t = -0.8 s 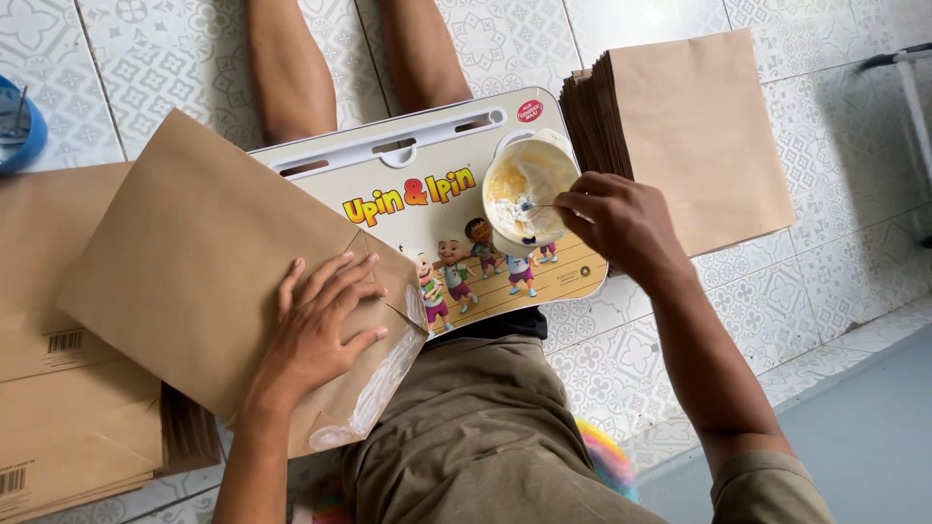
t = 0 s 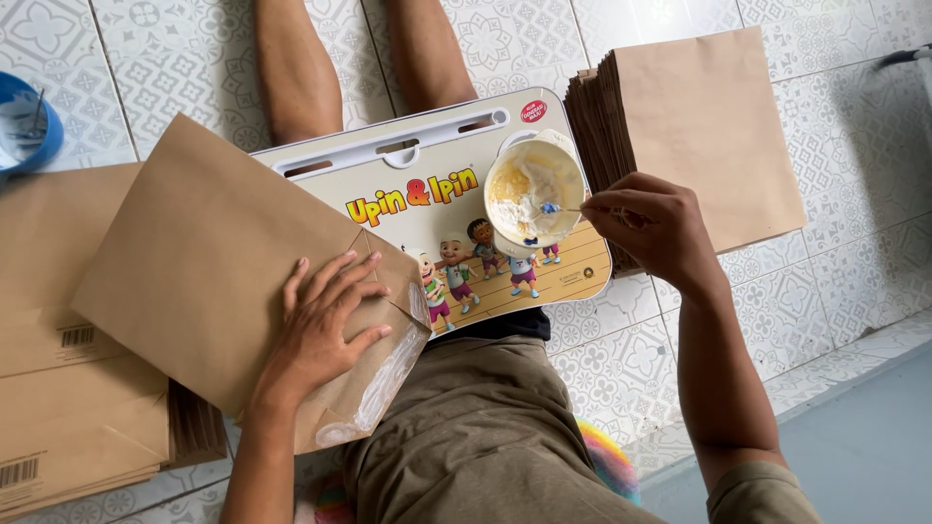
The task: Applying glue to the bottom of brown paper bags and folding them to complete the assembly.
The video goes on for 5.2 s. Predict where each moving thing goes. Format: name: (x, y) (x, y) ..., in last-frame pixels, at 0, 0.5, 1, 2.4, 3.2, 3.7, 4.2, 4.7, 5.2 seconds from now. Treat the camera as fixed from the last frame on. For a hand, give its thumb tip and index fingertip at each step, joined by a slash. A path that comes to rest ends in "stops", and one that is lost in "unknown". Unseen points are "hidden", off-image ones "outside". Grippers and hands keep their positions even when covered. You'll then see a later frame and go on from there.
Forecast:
small blue-tipped glue brush: (572, 210) (458, 293) (435, 285) (438, 266) (430, 307) (436, 278) (420, 300) (441, 313) (445, 315)
right hand: (591, 213)/(589, 209) (465, 286)/(461, 292) (446, 284)/(449, 284) (449, 272)/(451, 269) (446, 308)/(447, 311) (449, 284)/(448, 284) (433, 299)/(430, 301) (454, 313)/(455, 313) (460, 316)/(456, 317)

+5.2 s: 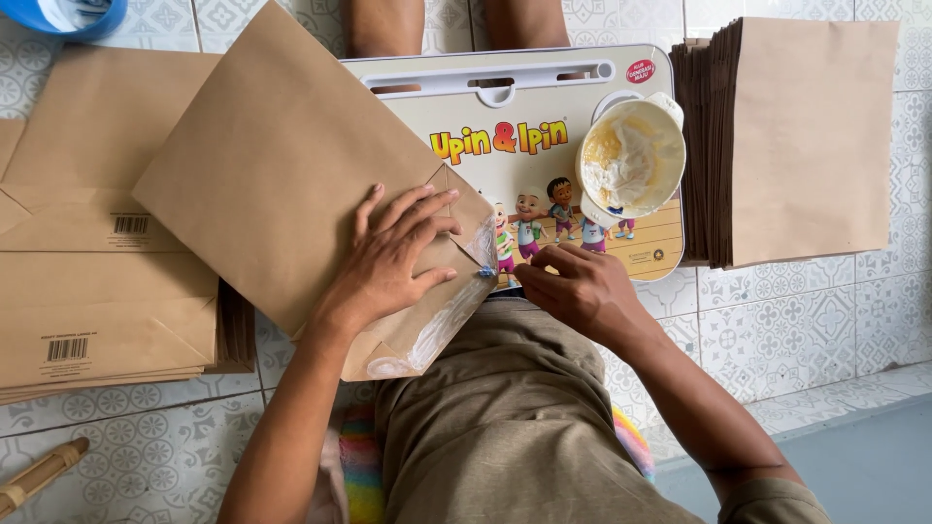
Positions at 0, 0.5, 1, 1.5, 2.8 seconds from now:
small blue-tipped glue brush: (507, 272) (521, 287) (515, 284) (512, 279) (489, 289)
left hand: (455, 277)/(452, 230) (454, 274)/(455, 237) (453, 273)/(452, 238) (456, 274)/(454, 239) (456, 253)/(451, 220)
right hand: (522, 275)/(518, 276) (543, 284)/(538, 282) (533, 279)/(529, 280) (530, 276)/(525, 277) (504, 297)/(506, 306)

